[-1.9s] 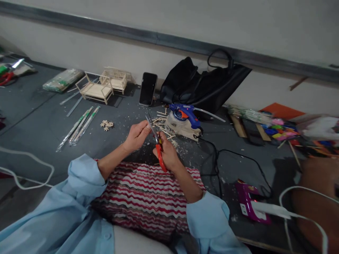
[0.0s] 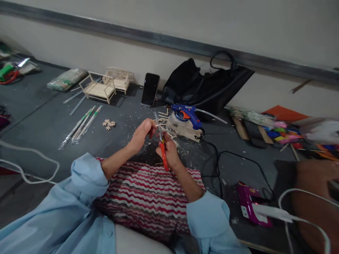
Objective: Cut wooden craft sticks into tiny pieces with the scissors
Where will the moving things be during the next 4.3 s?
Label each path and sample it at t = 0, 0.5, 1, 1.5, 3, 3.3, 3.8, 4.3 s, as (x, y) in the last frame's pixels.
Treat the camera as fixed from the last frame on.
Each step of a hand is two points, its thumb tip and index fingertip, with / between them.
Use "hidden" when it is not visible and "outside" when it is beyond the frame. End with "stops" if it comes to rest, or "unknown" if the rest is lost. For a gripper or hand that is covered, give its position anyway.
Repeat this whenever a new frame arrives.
scissors with red and yellow handles: (162, 143) (160, 145) (158, 147) (158, 147) (154, 146) (156, 145) (153, 144) (158, 144)
left hand: (150, 122)/(154, 129) (153, 126)/(153, 129) (151, 129)/(147, 136) (152, 130)/(148, 137) (149, 127)/(146, 134) (150, 128)/(146, 134) (150, 125)/(145, 133) (152, 122)/(153, 130)
right hand: (158, 149)/(156, 138) (156, 152)/(153, 143) (154, 154)/(154, 148) (155, 157)/(151, 146) (152, 152)/(151, 143) stops

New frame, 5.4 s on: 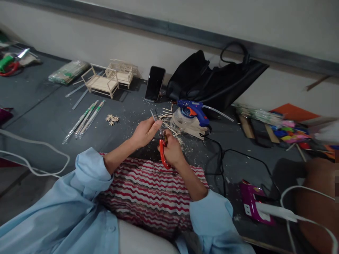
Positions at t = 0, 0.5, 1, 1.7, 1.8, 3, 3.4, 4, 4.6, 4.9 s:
scissors with red and yellow handles: (162, 139) (162, 138) (161, 137) (163, 140) (162, 140) (163, 139) (163, 139) (162, 139) (161, 139) (171, 135)
left hand: (161, 121)/(154, 130) (159, 123)/(150, 133) (159, 124)/(150, 132) (158, 126)/(150, 131) (158, 127)/(150, 131) (160, 126)/(155, 132) (161, 128)/(154, 133) (160, 127)/(155, 132) (154, 123)/(151, 124) (152, 125)/(150, 125)
right hand: (162, 145)/(160, 137) (161, 142)/(161, 137) (161, 141)/(163, 136) (162, 145)/(161, 133) (162, 145)/(160, 133) (163, 145)/(163, 132) (163, 145)/(162, 132) (162, 143)/(162, 135) (163, 143)/(162, 135) (168, 139)/(170, 131)

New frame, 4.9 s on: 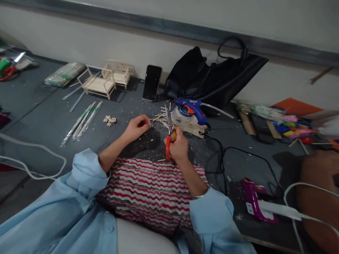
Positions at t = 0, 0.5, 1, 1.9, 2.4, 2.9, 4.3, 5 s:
scissors with red and yellow handles: (170, 134) (174, 132) (172, 131) (171, 132) (173, 131) (170, 135) (161, 139) (161, 138)
thin wooden craft stick: hidden hidden hidden hidden (161, 137) (155, 120) (149, 121) (149, 121)
left hand: (150, 125)/(148, 125) (144, 131)/(144, 133) (144, 124)/(146, 124) (151, 148)/(151, 147) (159, 141)/(159, 141) (153, 123)/(153, 119) (152, 125)/(152, 126) (152, 125)/(153, 127)
right hand: (167, 138)/(169, 130) (167, 132)/(171, 127) (165, 132)/(170, 128) (165, 131)/(169, 127) (166, 130)/(170, 126) (162, 133)/(167, 125) (161, 143)/(159, 124) (160, 143)/(158, 133)

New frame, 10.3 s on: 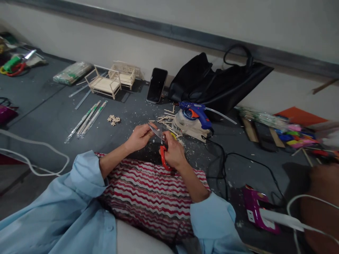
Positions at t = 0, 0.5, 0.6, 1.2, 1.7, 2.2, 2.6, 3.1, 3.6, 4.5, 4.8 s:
thin wooden craft stick: (151, 122) (150, 124) (150, 124) (151, 123) (151, 123) (152, 123) (152, 123) (154, 126) (154, 127) stops
left hand: (157, 130)/(156, 132) (158, 131)/(155, 134) (158, 131)/(155, 135) (159, 131)/(156, 134) (158, 133)/(153, 135) (154, 125)/(151, 128) (154, 124)/(151, 125) (156, 128)/(154, 125) (156, 130)/(154, 127) stops

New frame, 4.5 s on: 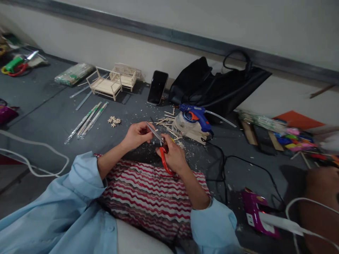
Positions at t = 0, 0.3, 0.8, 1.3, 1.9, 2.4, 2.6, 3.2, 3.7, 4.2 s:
scissors with red and yellow handles: (162, 145) (161, 145) (161, 145) (161, 144) (160, 142) (160, 148) (161, 149) (166, 145) (157, 167) (155, 168)
left hand: (155, 134)/(154, 131) (155, 134)/(154, 131) (155, 132)/(156, 133) (155, 132)/(155, 134) (153, 128)/(152, 132) (155, 133)/(152, 138) (154, 130)/(153, 140) (151, 122)/(161, 123) (156, 146)/(158, 154) (154, 145)/(155, 152)
right hand: (159, 148)/(159, 135) (160, 149)/(158, 138) (161, 150)/(160, 139) (160, 150)/(158, 141) (159, 146)/(163, 138) (162, 152)/(161, 144) (163, 152)/(163, 146) (161, 159)/(157, 154) (153, 186)/(146, 179) (149, 188)/(148, 182)

